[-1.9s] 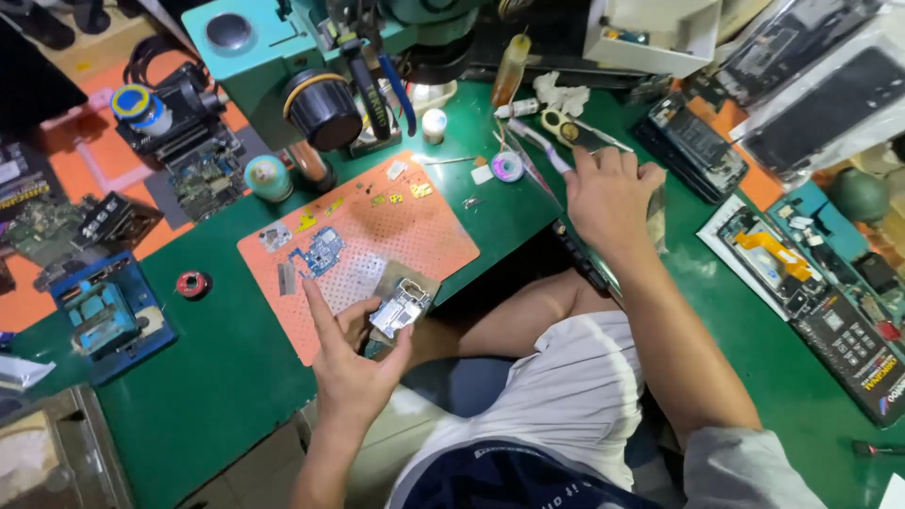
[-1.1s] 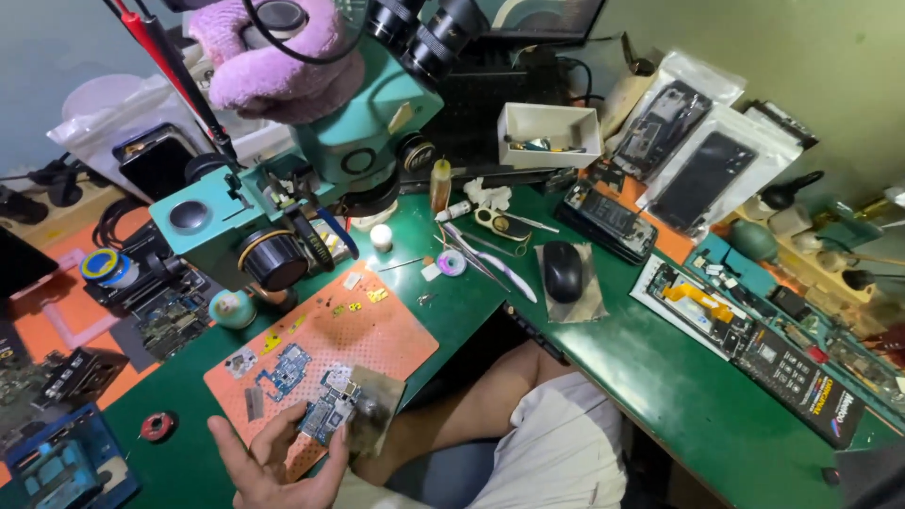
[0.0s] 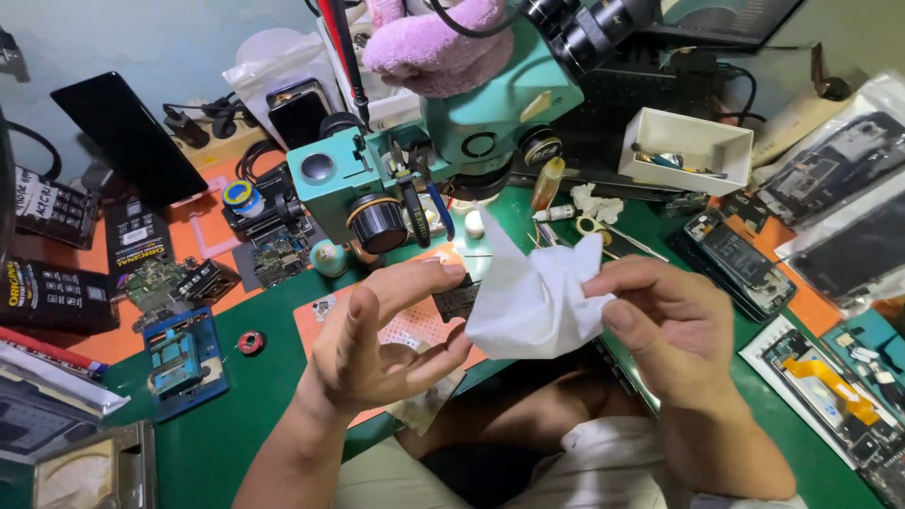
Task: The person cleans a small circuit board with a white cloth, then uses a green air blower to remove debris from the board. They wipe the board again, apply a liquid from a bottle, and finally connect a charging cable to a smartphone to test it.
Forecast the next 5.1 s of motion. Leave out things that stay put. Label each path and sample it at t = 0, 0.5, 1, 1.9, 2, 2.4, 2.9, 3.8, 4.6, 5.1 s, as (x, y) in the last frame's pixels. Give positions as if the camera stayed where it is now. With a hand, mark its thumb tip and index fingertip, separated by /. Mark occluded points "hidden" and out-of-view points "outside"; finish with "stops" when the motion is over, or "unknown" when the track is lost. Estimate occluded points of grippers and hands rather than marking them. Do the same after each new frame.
small blue circuit board with metal shields: (457, 298) (491, 298) (615, 252) (570, 278) (572, 271) (519, 296) (513, 272) (517, 280) (503, 281) (504, 290)
white cleaning cloth: (534, 300) (526, 312) (591, 287) (548, 335) (549, 323) (512, 344) (510, 300) (499, 305) (497, 294) (497, 306)
stained gray-brown square pad: (426, 399) (422, 389) (420, 382) hidden hidden hidden (387, 317) stops
left hand: (470, 328)/(360, 298) (417, 324)/(473, 285) (394, 394)/(382, 359) (511, 331)/(521, 292) (511, 357)/(506, 263) (502, 296)/(496, 276) (516, 335)/(481, 225) (471, 297)/(502, 269) (491, 297)/(486, 274) (509, 307)/(503, 284)
right hand: (613, 310)/(594, 291) (564, 309)/(568, 282) (641, 263)/(640, 232) (597, 287)/(616, 252) (600, 284)/(622, 252) (547, 314)/(570, 284) (540, 284)/(573, 260) (522, 305)/(530, 291) (534, 295)/(529, 271) (529, 303)/(530, 297)

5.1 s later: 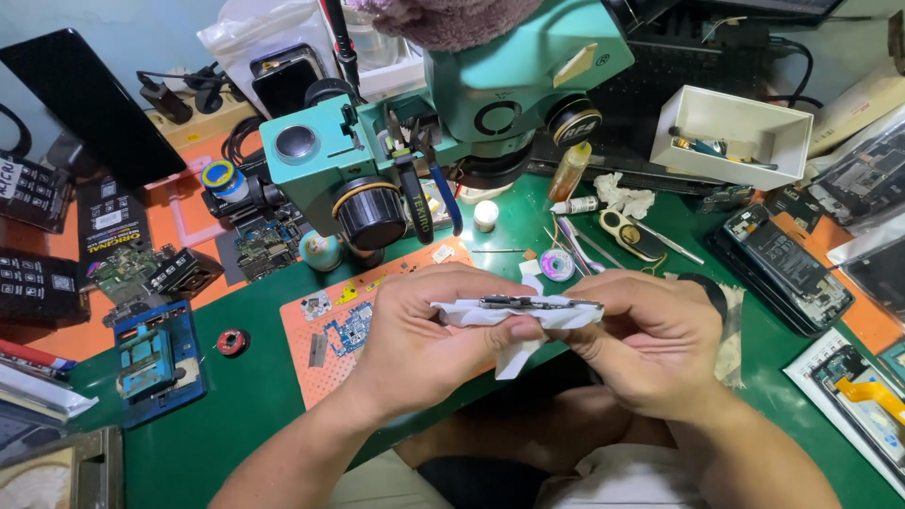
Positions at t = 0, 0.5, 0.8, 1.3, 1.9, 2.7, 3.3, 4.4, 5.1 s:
small blue circuit board with metal shields: (530, 303) (544, 316) (554, 322) (540, 315) (531, 265) (534, 261) (536, 241) (521, 273) (522, 310)
white cleaning cloth: (520, 322) (520, 327) (527, 328) (521, 329) (515, 295) (521, 295) (522, 281) (535, 304) (511, 271)
left hand: (536, 326)/(529, 296) (530, 327)/(529, 303) (531, 382)/(535, 293) (532, 331)/(528, 303) (521, 294)/(509, 304) (526, 307)/(510, 307) (479, 269)/(480, 267) (507, 293)/(501, 284) (515, 310)/(514, 302)
right hand: (562, 320)/(562, 312) (566, 334)/(553, 315) (573, 341)/(565, 310) (564, 330)/(555, 309) (556, 293)/(541, 293) (549, 290)/(546, 295) (581, 263)/(561, 265) (553, 290)/(541, 265) (540, 291)/(535, 282)

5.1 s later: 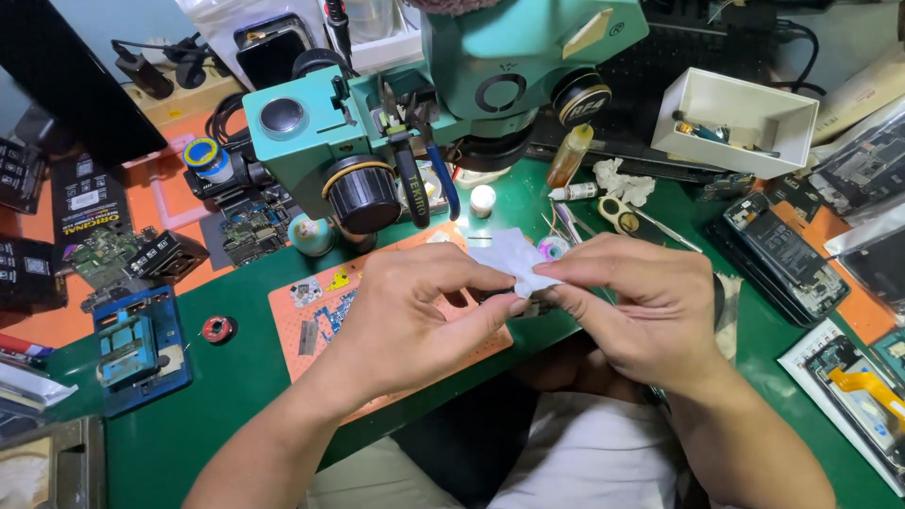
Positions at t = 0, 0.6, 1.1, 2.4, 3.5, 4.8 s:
small blue circuit board with metal shields: (526, 301) (508, 249) (520, 256) (540, 285) (539, 324) (538, 321)
white cleaning cloth: (515, 260) (602, 204) (561, 213) (568, 307) (557, 285) (556, 250)
left hand: (519, 301)/(518, 293) (491, 263)/(464, 257) (516, 287)/(497, 279) (528, 309)/(516, 291) (523, 333)/(508, 337) (517, 308)/(501, 317)
right hand: (545, 281)/(540, 271) (653, 217)/(674, 204) (549, 273)/(546, 256) (566, 276)/(571, 260) (563, 310)/(549, 269) (581, 316)/(572, 290)

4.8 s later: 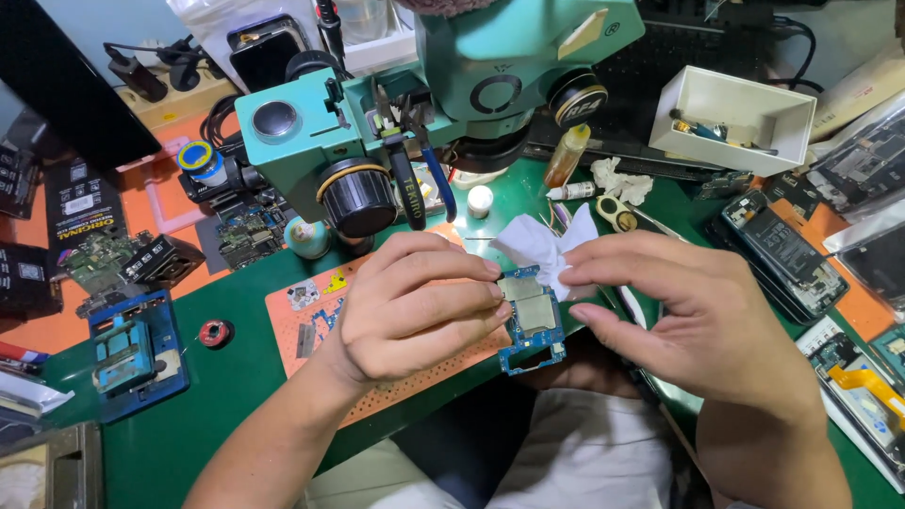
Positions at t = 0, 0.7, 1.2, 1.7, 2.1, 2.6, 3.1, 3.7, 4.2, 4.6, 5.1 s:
small blue circuit board with metal shields: (530, 318) (527, 319) (524, 287) (512, 289) (514, 295) (513, 288) (515, 315) (513, 367) (509, 349) (548, 382) (563, 394)
white cleaning cloth: (549, 247) (538, 245) (560, 319) (573, 219) (541, 233) (665, 224) (655, 219) stops
green rubber air blower: hidden hidden hidden hidden hidden hidden outside outside outside (692, 406) (661, 395)
left hand: (510, 306)/(493, 314) (513, 323)/(505, 302) (528, 314)/(524, 286) (524, 312)/(528, 288) (526, 324)/(535, 303) (520, 307)/(530, 251) (519, 353)/(540, 277) (533, 409)/(564, 323) (536, 385)/(559, 299) (559, 412)/(585, 335) (573, 423)/(599, 355)
right hand: (574, 312)/(565, 287) (559, 323)/(552, 293) (562, 300)/(570, 287) (612, 265)/(635, 231) (550, 287)/(547, 274) (671, 198)/(663, 195) (605, 295)/(604, 249) outside outside (753, 376)/(668, 385) (711, 353)/(676, 384)

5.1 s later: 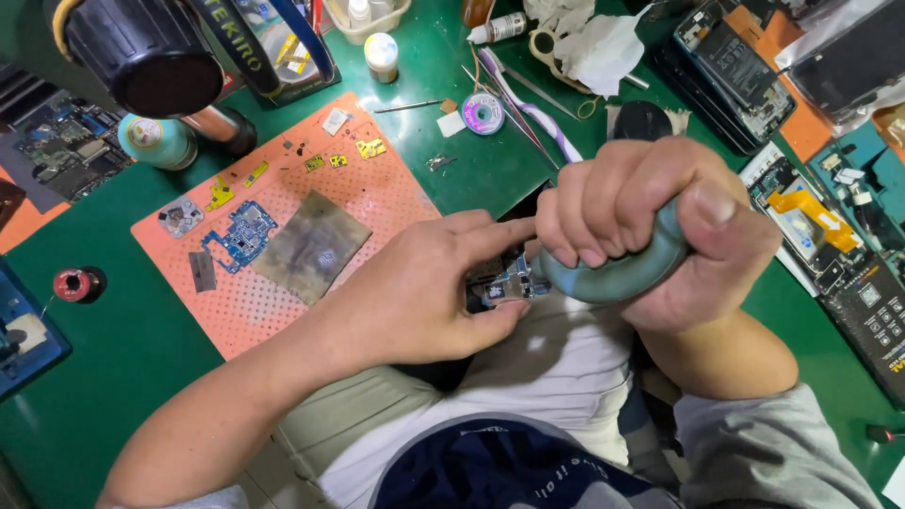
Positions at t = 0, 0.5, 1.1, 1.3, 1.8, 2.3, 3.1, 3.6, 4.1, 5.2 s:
small blue circuit board with metal shields: (506, 280) (505, 284) (520, 261) (526, 259) (534, 263) (536, 257) (544, 263) (548, 259) stops
green rubber air blower: (618, 263) (613, 291) (668, 310) (645, 297) (652, 291) (702, 262) (649, 289) (671, 277) (647, 294) (667, 280)
left hand: (520, 311)/(544, 227) (523, 312)/(546, 239) (511, 221)/(485, 215) (517, 219)/(489, 220) (518, 224)/(494, 222) (522, 230)/(540, 189) (522, 242)/(537, 203) (524, 240)/(535, 200) (523, 246)/(534, 202) (524, 249)/(528, 206)
right hand: (690, 201)/(638, 249) (670, 235)/(643, 288) (804, 325)/(671, 310) (735, 305)/(674, 310) (771, 318)/(639, 290) outside/(766, 245) (709, 303)/(629, 295) (785, 288)/(672, 272) (754, 317)/(700, 313) (797, 294)/(663, 276)

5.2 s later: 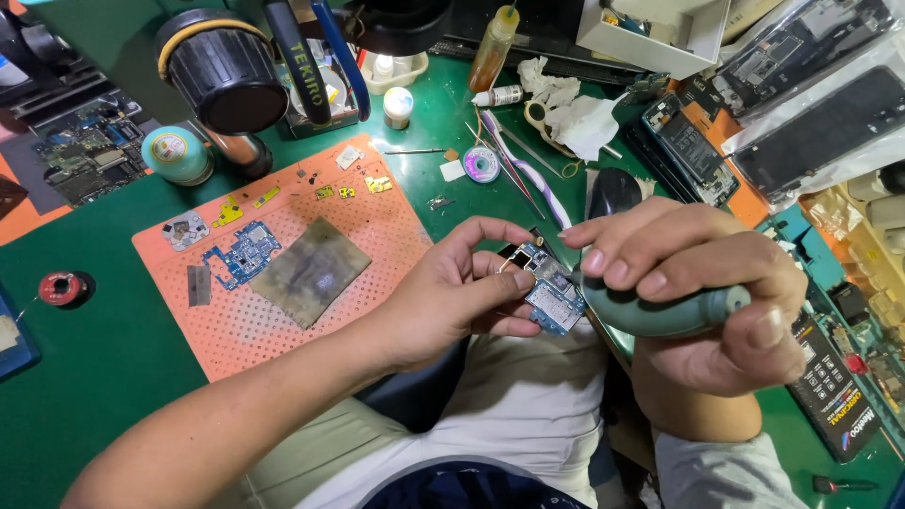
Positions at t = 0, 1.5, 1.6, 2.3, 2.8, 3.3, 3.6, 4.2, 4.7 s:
small blue circuit board with metal shields: (547, 291) (552, 296) (551, 298) (551, 309) (550, 286) (539, 283) (545, 285) (554, 288) (558, 294)
green rubber air blower: (651, 307) (662, 314) (651, 316) (629, 302) (631, 284) (610, 305) (625, 292) (639, 293) (634, 292)
left hand: (525, 280)/(527, 245) (532, 289)/(535, 244) (531, 291)/(538, 247) (536, 292)/(550, 256) (530, 285)/(517, 258) (528, 287)/(512, 260) (529, 289)/(515, 261) (531, 288)/(518, 262) (534, 294)/(523, 269)
right hand: (752, 307)/(653, 296) (770, 326)/(673, 305) (729, 319)/(647, 306) (697, 285)/(628, 295) (718, 276)/(649, 274) (680, 293)/(641, 310) (706, 275)/(634, 291) (725, 277)/(654, 293) (711, 269)/(664, 296)

